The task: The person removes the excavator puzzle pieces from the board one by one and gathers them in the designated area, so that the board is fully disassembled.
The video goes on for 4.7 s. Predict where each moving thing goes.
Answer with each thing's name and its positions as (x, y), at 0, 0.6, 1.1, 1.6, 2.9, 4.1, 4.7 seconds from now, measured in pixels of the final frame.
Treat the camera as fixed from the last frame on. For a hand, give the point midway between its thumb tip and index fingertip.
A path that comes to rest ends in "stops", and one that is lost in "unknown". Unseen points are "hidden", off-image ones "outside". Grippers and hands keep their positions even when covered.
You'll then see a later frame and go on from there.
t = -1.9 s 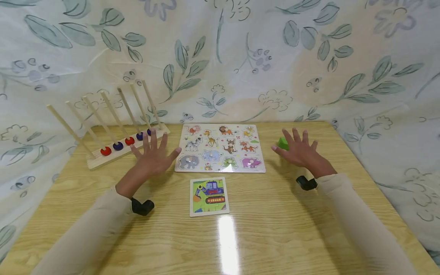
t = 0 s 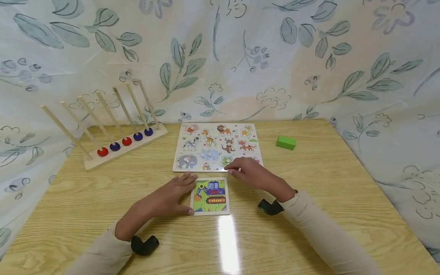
right hand: (228, 171) (213, 180) (209, 182) (206, 183) (202, 182) stops

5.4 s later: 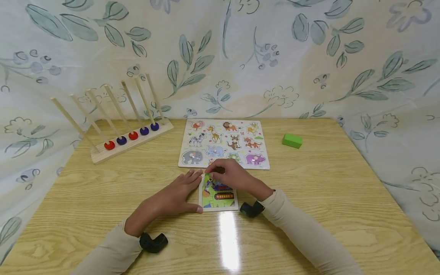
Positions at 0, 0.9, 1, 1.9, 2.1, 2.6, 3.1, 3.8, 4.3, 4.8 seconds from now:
green corner jigsaw piece with excavator arm: (208, 181) (235, 173) (238, 172) (247, 182) (248, 180) (250, 182) stops
left hand: (204, 193) (210, 201) (210, 203) (210, 209) stops
right hand: (209, 175) (238, 167) (240, 167) (247, 178) (249, 177) (249, 174) (235, 174) (219, 178) (214, 178) (213, 179)

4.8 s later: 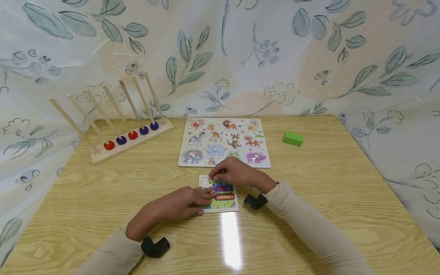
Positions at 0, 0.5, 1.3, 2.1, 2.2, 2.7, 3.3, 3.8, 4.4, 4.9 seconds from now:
green and blue jigsaw piece with cab window: (217, 183) (216, 183) (216, 183) (216, 182) (216, 182) (220, 177) (231, 173) (248, 171) (263, 175) (266, 179)
right hand: (213, 179) (211, 181) (212, 177) (216, 181) (216, 180) (221, 171) (234, 168) (250, 166) (264, 171) (267, 175)

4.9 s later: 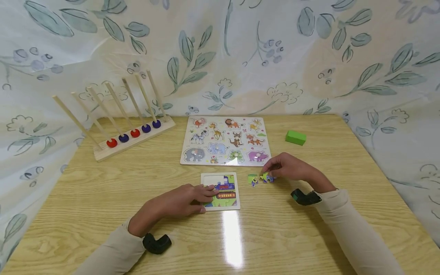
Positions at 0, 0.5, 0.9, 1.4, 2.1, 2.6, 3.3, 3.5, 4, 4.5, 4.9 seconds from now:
right hand: (269, 174) (269, 174) (271, 173) (264, 172) (244, 174) (234, 178) (229, 181) (228, 180) (227, 180) (228, 179) (229, 177)

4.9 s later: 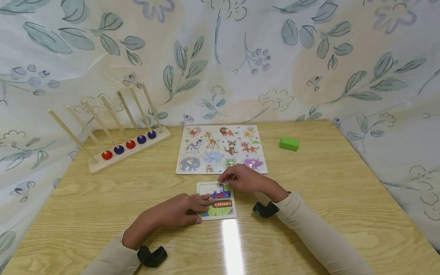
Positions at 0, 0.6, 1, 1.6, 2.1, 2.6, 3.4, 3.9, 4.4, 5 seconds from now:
green corner jigsaw piece with blue cab edge: (226, 187) (225, 187) (225, 188) (227, 186) (242, 184) (261, 183) (276, 185) stops
right hand: (224, 183) (223, 183) (222, 184) (226, 182) (242, 179) (261, 177) (277, 180) stops

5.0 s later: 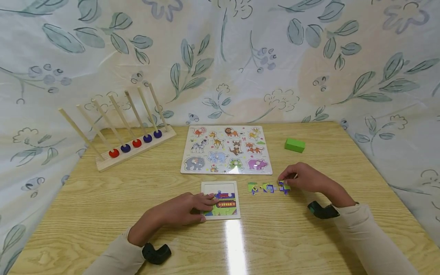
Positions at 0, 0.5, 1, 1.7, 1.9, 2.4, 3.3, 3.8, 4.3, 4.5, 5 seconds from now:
right hand: (284, 182) (282, 179) (267, 177) (245, 182) (238, 186) (221, 196) (217, 197) (216, 198) (215, 198) stops

